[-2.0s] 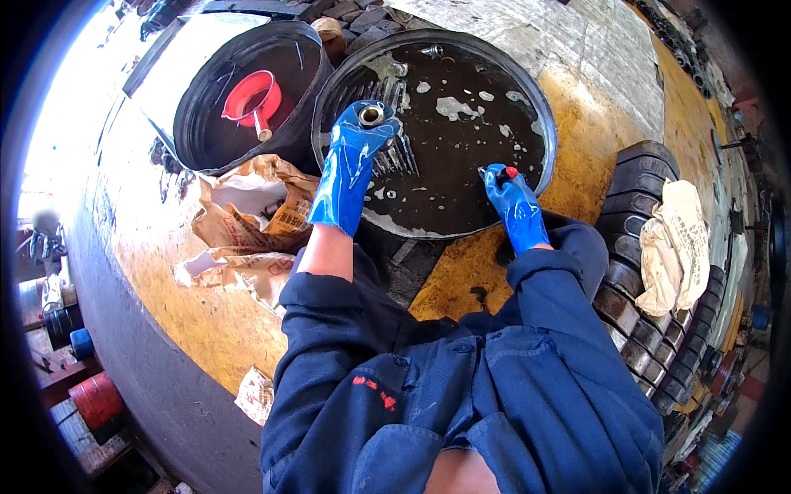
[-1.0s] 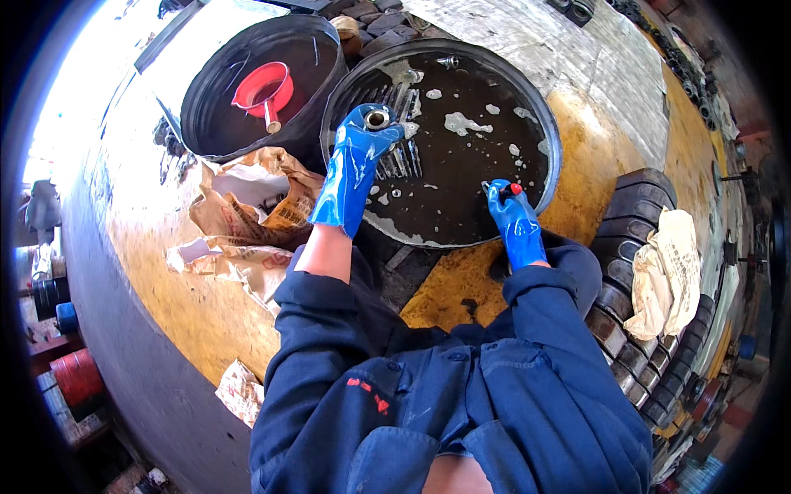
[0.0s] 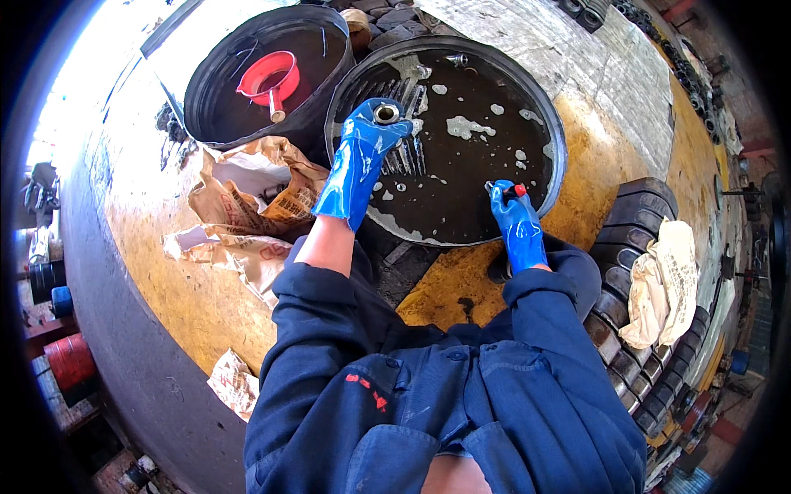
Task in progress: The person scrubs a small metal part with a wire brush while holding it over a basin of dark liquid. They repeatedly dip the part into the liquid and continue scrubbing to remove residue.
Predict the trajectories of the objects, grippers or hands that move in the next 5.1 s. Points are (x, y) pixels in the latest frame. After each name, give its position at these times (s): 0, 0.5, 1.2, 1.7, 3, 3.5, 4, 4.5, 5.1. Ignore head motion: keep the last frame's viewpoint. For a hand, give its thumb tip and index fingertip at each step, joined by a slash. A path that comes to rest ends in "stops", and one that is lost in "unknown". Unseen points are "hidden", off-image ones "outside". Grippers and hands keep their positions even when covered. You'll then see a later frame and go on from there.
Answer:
brush with red-tipped handle: (509, 193) (510, 193) (509, 194) (509, 194) (527, 192) (518, 192) (484, 179) (477, 182) (477, 182)
cylindrical metal sleeve: (386, 114) (388, 113) (389, 114) (392, 115) (181, 238) hidden hidden hidden hidden
left hand: (408, 123)/(400, 111) (414, 121)/(407, 111) (420, 120)/(414, 112) (425, 119)/(422, 113) (195, 233)/(191, 232) (197, 202)/(195, 196) (448, 148)/(435, 136) (453, 156)/(438, 121) (444, 150)/(440, 147)
right hand: (496, 189)/(495, 187) (496, 189)/(496, 187) (495, 189)/(495, 188) (495, 190)/(496, 188) (514, 200)/(513, 201) (504, 191)/(504, 196) (481, 186)/(484, 186) (484, 196)/(481, 199) (485, 199)/(481, 201)

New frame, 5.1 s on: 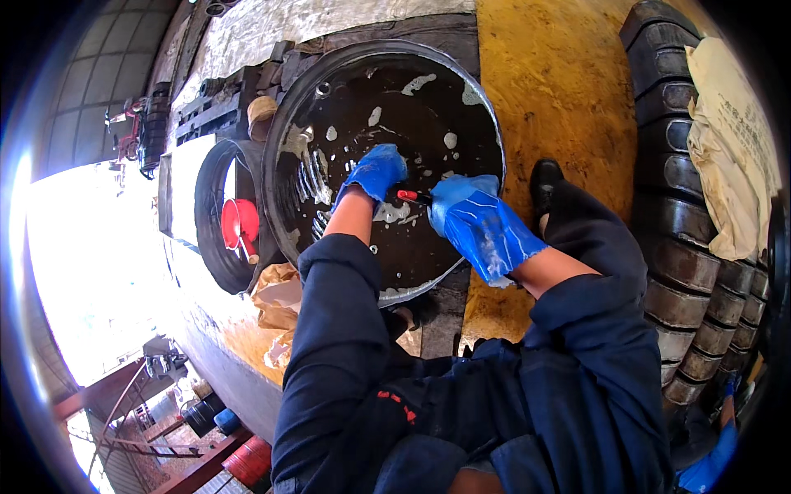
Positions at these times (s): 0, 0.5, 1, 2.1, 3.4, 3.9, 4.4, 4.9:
brush with red-tipped handle: (421, 199) (429, 199) (425, 214) (425, 227) (411, 179) (425, 181) (417, 192) (411, 200)
cylindrical metal sleeve: hidden hidden hidden hidden (375, 220) (391, 224) (394, 236) (399, 245)
left hand: (395, 169)/(393, 167) (392, 157)/(391, 145) (408, 131)/(393, 107) (414, 104)/(407, 92) (351, 216)/(380, 225) (374, 230)/(387, 237) (406, 245)/(397, 242) (413, 257)/(397, 237)
right hand: (439, 211)/(442, 211) (446, 214)/(446, 214) (443, 223)/(446, 220) (451, 232)/(450, 230) (389, 194)/(408, 199) (408, 197)/(423, 192) (406, 204)/(417, 205) (399, 215)/(414, 209)

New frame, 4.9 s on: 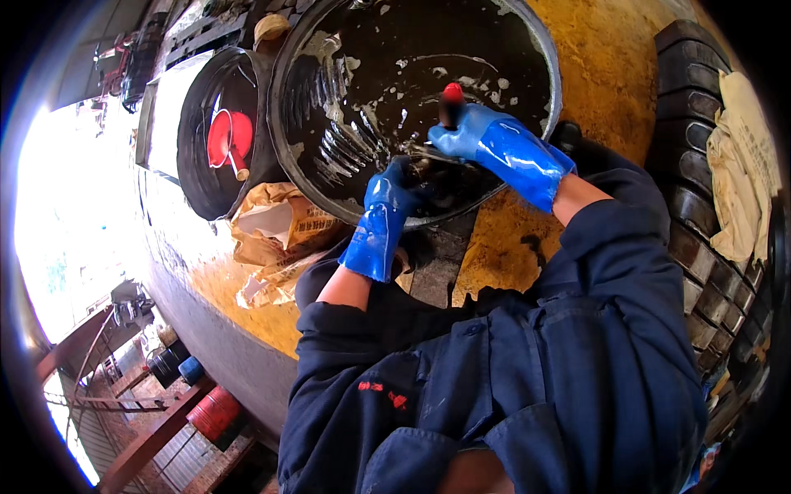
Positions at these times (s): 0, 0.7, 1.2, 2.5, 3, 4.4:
brush with red-tipped handle: (447, 120) (459, 118) (455, 105) (466, 102) (475, 106) (464, 93)
cylindrical metal sleeve: (415, 172) (418, 168) (413, 156) (430, 154) (445, 158) (381, 143)
left hand: (431, 187)/(413, 164) (437, 168)/(432, 163) (441, 162)/(422, 142) (451, 163)/(434, 144) (459, 168)/(443, 144) (366, 127)/(387, 138)
right hand: (434, 132)/(446, 132) (452, 128)/(466, 130) (435, 107)/(448, 119) (446, 106)/(461, 116) (465, 117)/(477, 120) (443, 102)/(432, 95)

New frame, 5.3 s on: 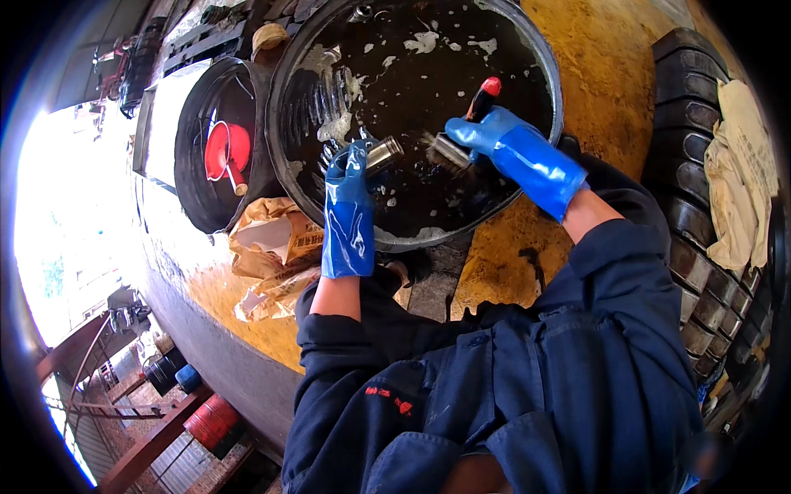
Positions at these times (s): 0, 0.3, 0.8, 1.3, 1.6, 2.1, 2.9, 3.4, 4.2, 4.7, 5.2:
brush with red-tipped handle: (467, 123) (469, 107) (449, 129) (449, 129) (464, 111) (462, 119) (480, 130) (468, 103) (459, 124) (444, 156) (474, 125)
cylindrical metal sleeve: (381, 154) (375, 159) (386, 164) (388, 168) (385, 166) (403, 173) (448, 166) (411, 159) (398, 175) (410, 181) (394, 165)
left hand: (357, 146)/(369, 142) (347, 150)/(368, 145) (359, 149)/(373, 143) (368, 156)/(385, 165) (365, 149)/(381, 170) (417, 166)/(401, 164) (458, 181)/(450, 160) (437, 172)/(425, 159) (420, 192)/(416, 173) (425, 209)/(425, 178) (395, 173)/(390, 149)
right hand: (449, 125)/(459, 131) (449, 100)/(455, 111) (425, 135)/(428, 139) (445, 134)/(442, 130) (441, 113)/(444, 124) (452, 124)/(461, 132) (462, 143)/(474, 149) (444, 113)/(459, 123) (444, 138)/(435, 131) (421, 170)/(419, 166) (454, 128)/(468, 136)

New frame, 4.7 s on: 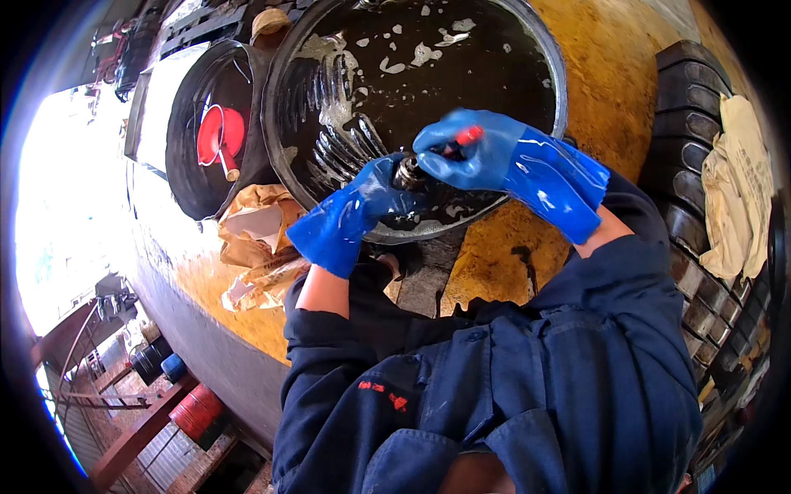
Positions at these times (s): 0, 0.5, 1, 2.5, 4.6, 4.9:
brush with red-tipped handle: (447, 148) (476, 119) (460, 125) (450, 134) (498, 134) (515, 128)
cylindrical metal sleeve: (408, 173) (393, 155) (393, 152) (406, 164) (285, 127) (295, 121)
left hand: (422, 201)/(424, 170) (393, 164)/(389, 139) (396, 157)/(388, 132) (426, 184)/(420, 159) (297, 117)/(288, 120) (307, 110)/(298, 119)
right hand: (424, 161)/(421, 157) (457, 121)/(470, 130) (444, 108)/(443, 118) (432, 154)/(425, 149) (482, 136)/(487, 130) (499, 132)/(499, 129)

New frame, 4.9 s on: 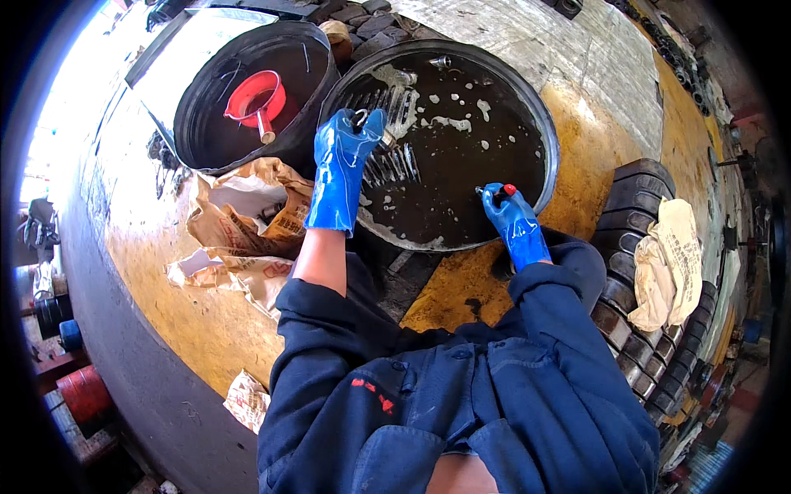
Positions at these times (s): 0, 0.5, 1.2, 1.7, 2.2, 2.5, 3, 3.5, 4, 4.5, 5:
cylindrical metal sleeve: (358, 120) (354, 123) (353, 126) (355, 126) (357, 125) (359, 124) (358, 126) (361, 126) (360, 128) (366, 128) (251, 184)

